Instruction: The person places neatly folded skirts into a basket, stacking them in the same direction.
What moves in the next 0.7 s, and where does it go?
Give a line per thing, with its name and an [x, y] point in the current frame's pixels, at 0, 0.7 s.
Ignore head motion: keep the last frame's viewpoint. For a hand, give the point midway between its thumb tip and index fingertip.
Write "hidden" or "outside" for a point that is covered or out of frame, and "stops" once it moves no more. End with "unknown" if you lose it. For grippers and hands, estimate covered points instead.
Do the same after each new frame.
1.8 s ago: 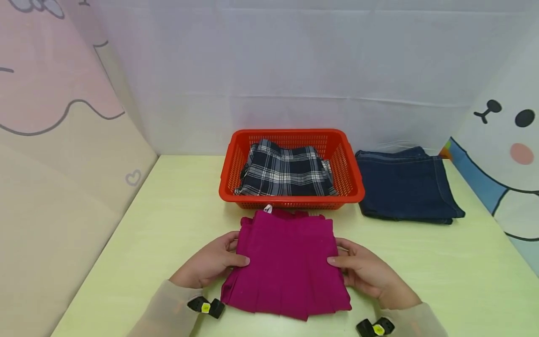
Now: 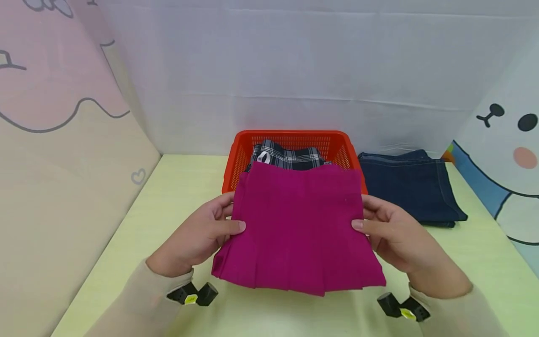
magenta pleated skirt: [299, 227] [296, 174]
left hand: [248, 209] [253, 163]
right hand: [347, 210] [336, 162]

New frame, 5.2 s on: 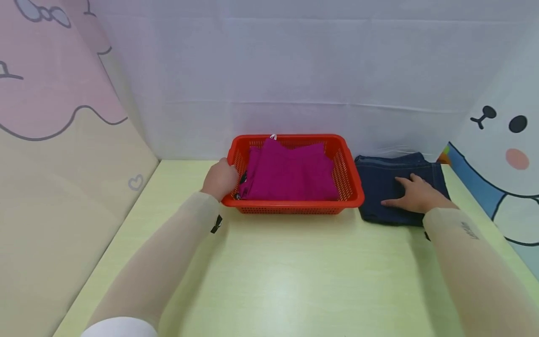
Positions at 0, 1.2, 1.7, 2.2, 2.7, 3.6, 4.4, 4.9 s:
dark blue denim skirt: [405, 190] hidden hidden [412, 211] [414, 223] [418, 244] [417, 256] [408, 263]

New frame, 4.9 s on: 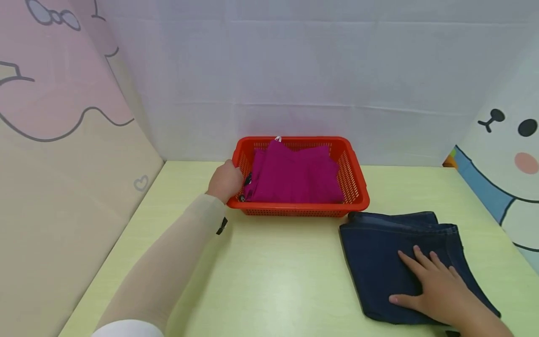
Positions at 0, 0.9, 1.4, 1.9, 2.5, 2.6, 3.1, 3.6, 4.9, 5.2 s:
dark blue denim skirt: [414, 267] [383, 273] [365, 273] [341, 271] [311, 270] [306, 269] [304, 269] stops
left hand: [236, 172] [236, 172] [236, 172] [235, 172] [236, 172] [236, 172] [236, 172] [236, 171] [238, 247] [242, 252]
right hand: [396, 275] [366, 284] [348, 284] [324, 282] unknown

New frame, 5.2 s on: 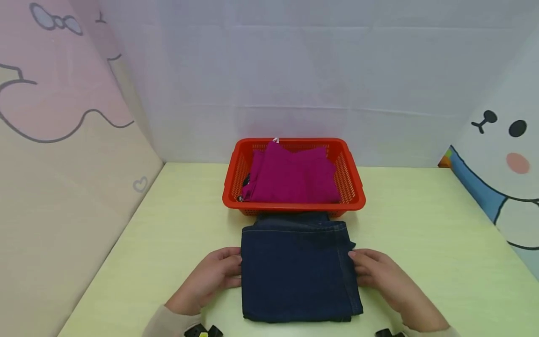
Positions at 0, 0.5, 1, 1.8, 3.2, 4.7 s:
dark blue denim skirt: [298, 268] [298, 270] [299, 271] [300, 273] [298, 216] [290, 171]
left hand: [241, 251] [254, 255] [257, 256] [253, 249] [251, 193] [251, 165]
right hand: [348, 252] [342, 253] [339, 256] [342, 255] [342, 199] [331, 161]

